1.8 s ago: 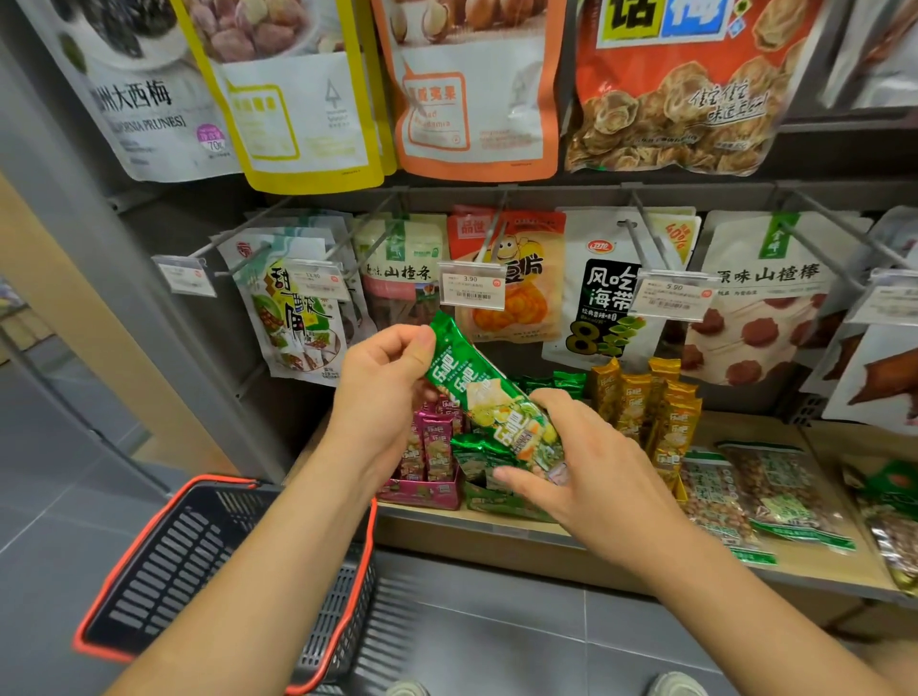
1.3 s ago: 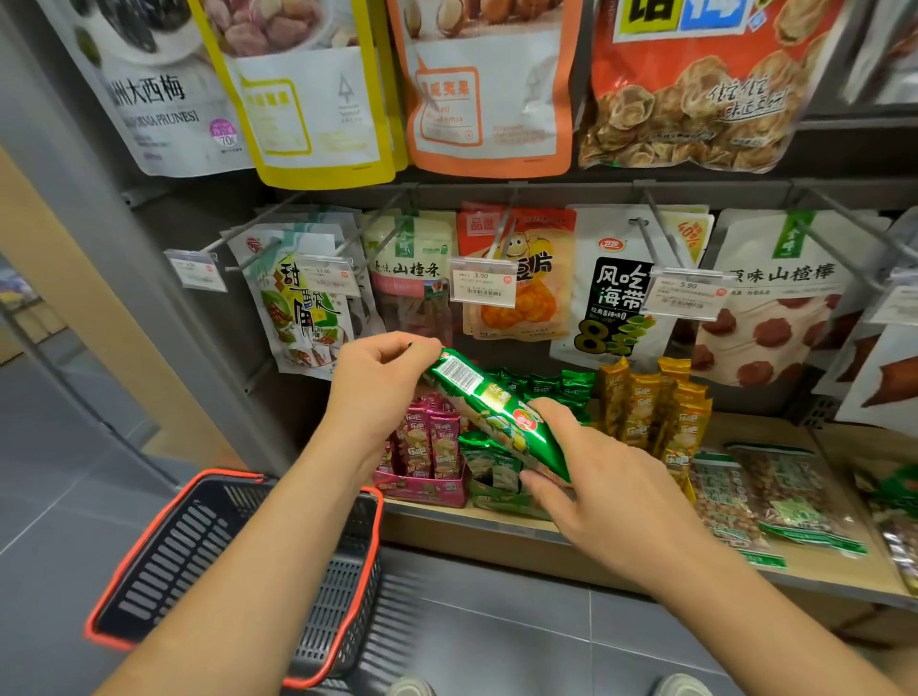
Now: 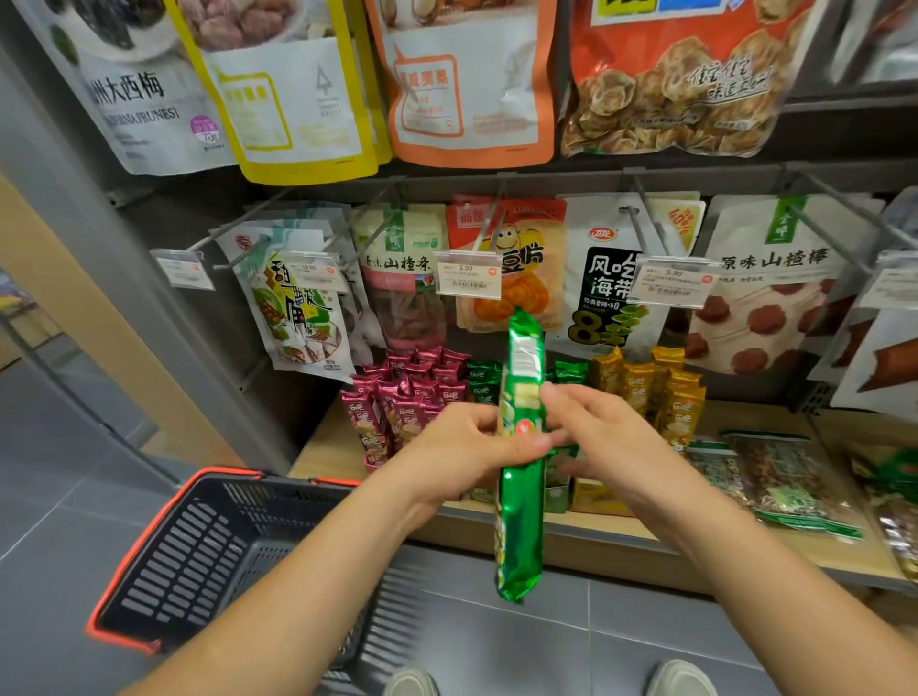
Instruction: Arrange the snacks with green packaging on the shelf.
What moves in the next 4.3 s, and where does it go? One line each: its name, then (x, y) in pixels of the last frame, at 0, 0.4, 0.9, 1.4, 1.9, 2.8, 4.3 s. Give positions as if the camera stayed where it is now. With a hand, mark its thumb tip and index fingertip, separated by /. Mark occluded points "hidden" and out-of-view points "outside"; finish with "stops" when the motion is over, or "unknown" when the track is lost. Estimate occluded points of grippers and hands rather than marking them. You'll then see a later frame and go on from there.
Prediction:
long green snack packet: (522, 456) (598, 412) (550, 422) (562, 480) (569, 498) (488, 458) (571, 370)
left hand: (559, 446)/(553, 436) (561, 473)/(566, 451) (485, 409)/(501, 400) (515, 391)/(508, 380) (485, 369)/(490, 377) (390, 362)/(401, 367) (481, 418)/(475, 420)
right hand: (535, 386)/(511, 404) (629, 354)/(612, 365) (609, 382)/(671, 321) (511, 441)/(509, 428) (499, 443)/(500, 392) (485, 511)/(482, 430) (591, 369)/(597, 307)

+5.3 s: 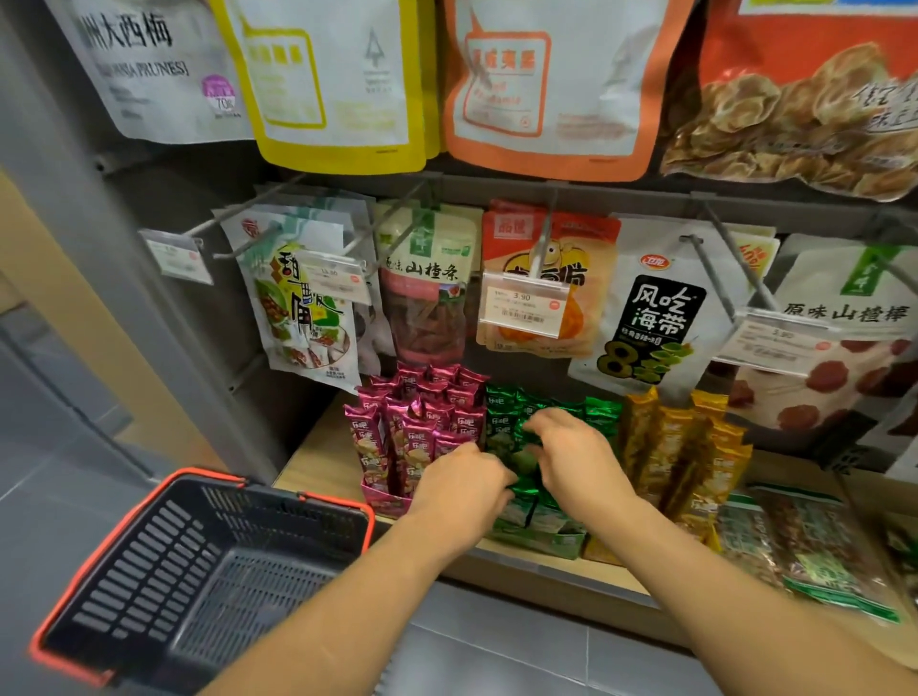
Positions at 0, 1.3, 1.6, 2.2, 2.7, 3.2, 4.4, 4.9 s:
long green snack packet: hidden (528, 399) (576, 404) (596, 599) (616, 571) (650, 584) (605, 546) (602, 518)
left hand: (508, 484)/(512, 477) (509, 497)/(520, 459) (502, 471)/(525, 445) (589, 456)/(596, 449) (548, 430)/(559, 427) (571, 455)/(570, 457) (490, 422)/(504, 439) (549, 491)/(561, 462)
right hand: (534, 444)/(521, 421) (529, 383)/(526, 352) (629, 389)/(624, 341) (606, 514)/(631, 437) (588, 492)/(559, 452) (580, 509)/(551, 453) (583, 540)/(556, 511) (595, 529)/(592, 456)

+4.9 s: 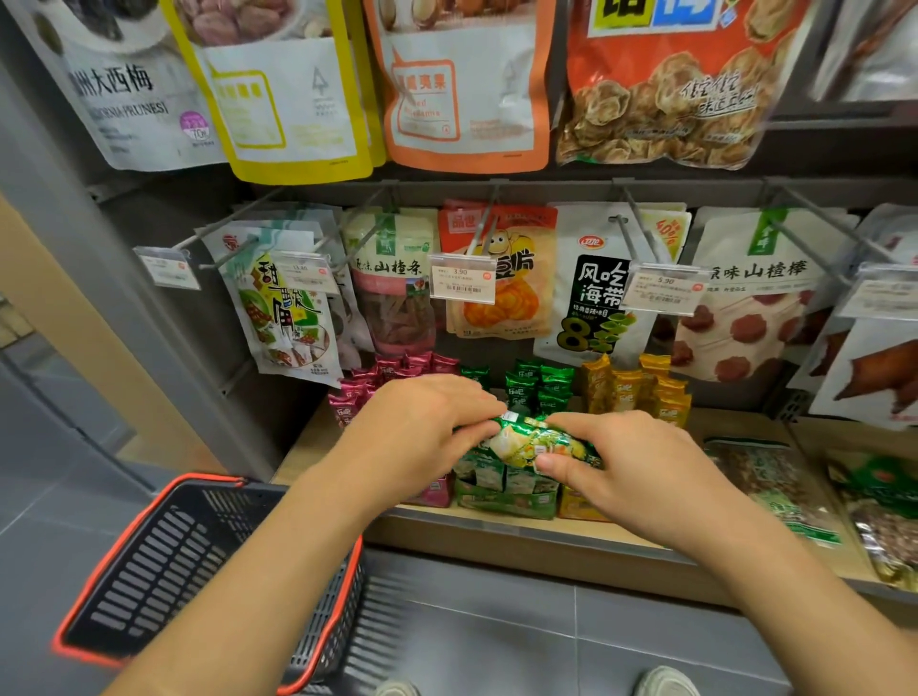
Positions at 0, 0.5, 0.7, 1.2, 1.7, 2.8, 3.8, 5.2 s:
long green snack packet: (539, 446) (542, 451) (531, 436) (543, 448) (545, 439) (546, 461) (526, 413) (573, 417)
left hand: (494, 427)/(504, 405) (497, 430)/(504, 422) (472, 409)/(481, 396) (529, 450)/(541, 423) (547, 456)/(553, 427) (459, 351)/(476, 346) (446, 368)/(449, 360) (563, 448)/(540, 400)
right hand: (531, 453)/(533, 402) (526, 484)/(520, 400) (558, 465)/(554, 404) (538, 472)/(545, 407) (534, 452)/(555, 412) (489, 474)/(497, 404) (568, 406)/(564, 388) (578, 391)/(582, 355)

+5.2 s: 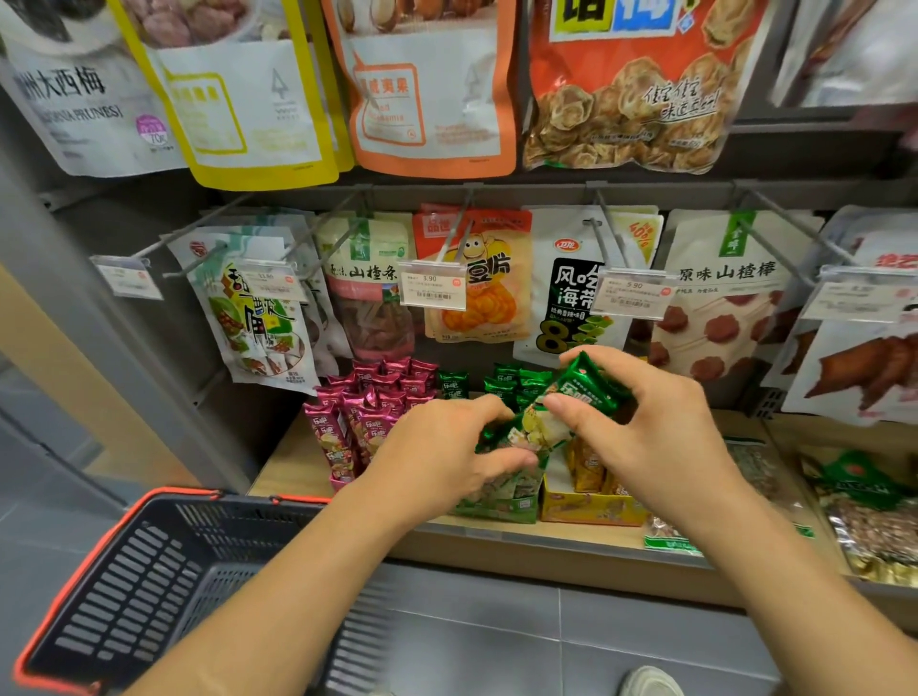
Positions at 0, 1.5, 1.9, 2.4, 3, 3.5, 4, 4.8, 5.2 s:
long green snack packet: (545, 423) (467, 410) hidden hidden hidden hidden hidden hidden hidden
long green snack packet: hidden hidden hidden (432, 432) (440, 500) (502, 513) (514, 521) (511, 495) (536, 502)
left hand: (536, 456)/(515, 406) (453, 463)/(465, 416) (428, 447)/(453, 412) (416, 403)/(428, 400) (419, 381)/(418, 385) (430, 412)/(442, 366) (411, 400)/(426, 387) (413, 383)/(420, 378) (443, 385)/(453, 385)
right hand: (548, 398)/(551, 361) (462, 387)/(466, 381) (469, 407)/(472, 399) (470, 436)/(475, 409) (431, 414)/(405, 403) (456, 377)/(420, 436) (440, 393)/(426, 454) (438, 429)/(416, 397) (443, 447)/(440, 394)

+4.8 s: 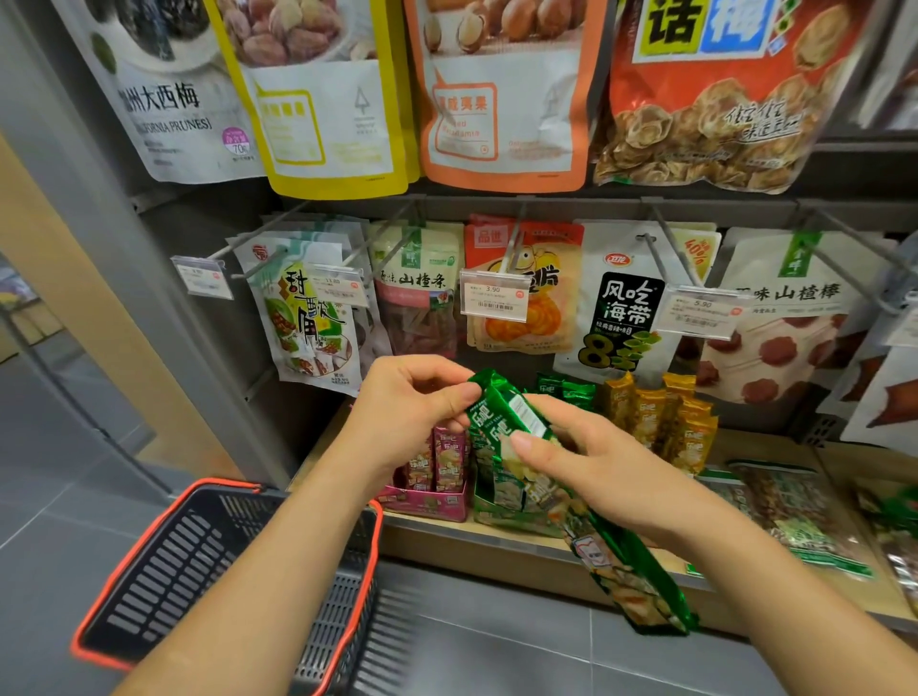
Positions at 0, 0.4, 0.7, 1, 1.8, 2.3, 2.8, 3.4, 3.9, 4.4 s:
long green snack packet: (574, 509) (599, 518) (516, 456) (514, 428) (570, 443) (549, 497) (543, 441) (522, 420) (538, 443) (446, 453)
left hand: (472, 392)/(481, 387) (504, 395)/(512, 396) (429, 346)/(449, 344) (420, 341)/(428, 344) (531, 429)/(551, 407) (554, 396)/(569, 404) (445, 341)/(487, 348) (417, 388)/(431, 391) (492, 472)/(499, 434) (464, 436)/(471, 393)
right hand: (505, 438)/(481, 405) (506, 456)/(504, 404) (516, 487)/(503, 433) (533, 441)/(504, 436) (572, 430)/(552, 419) (555, 421)/(566, 422) (536, 445)/(520, 457) (595, 417)/(583, 402) (568, 398)/(571, 371) (515, 454)/(501, 419)

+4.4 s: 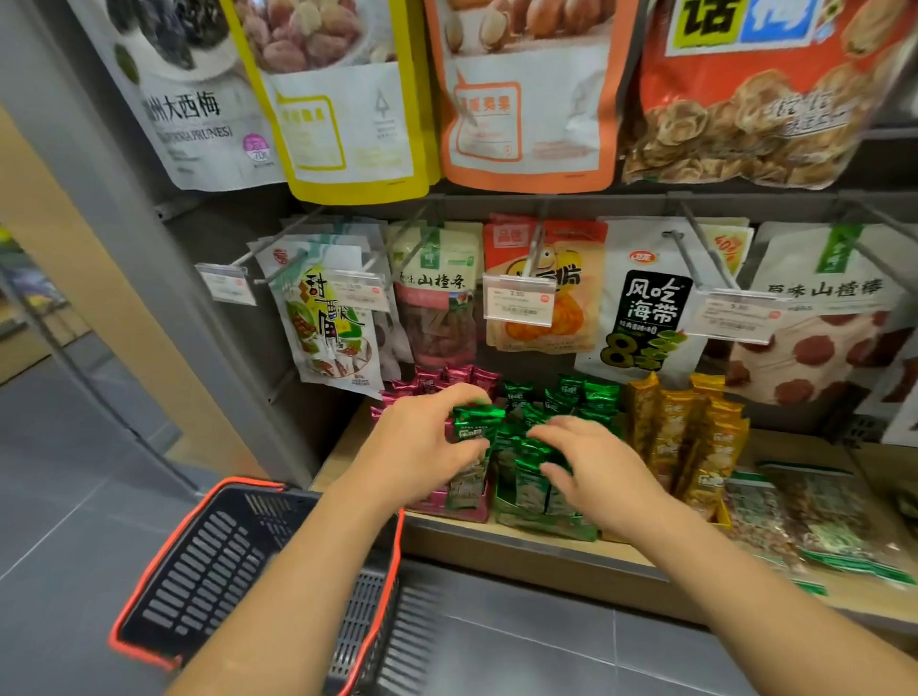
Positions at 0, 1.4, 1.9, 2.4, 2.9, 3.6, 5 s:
long green snack packet: (470, 459) (493, 463) hidden hidden hidden hidden hidden
long green snack packet: hidden hidden hidden (519, 407) (563, 491) (599, 477) (524, 464)
left hand: (489, 442)/(495, 398) (471, 446)/(479, 415) (477, 475)/(498, 456) (505, 462)/(512, 450) (579, 443)/(587, 405) (520, 390)/(528, 361) (452, 343)/(472, 356)
right hand: (539, 459)/(524, 423) (548, 474)/(536, 457) (500, 433)/(506, 412) (539, 389)/(535, 373) (612, 381)/(602, 361) (559, 441)/(562, 465) (533, 512)/(525, 432)

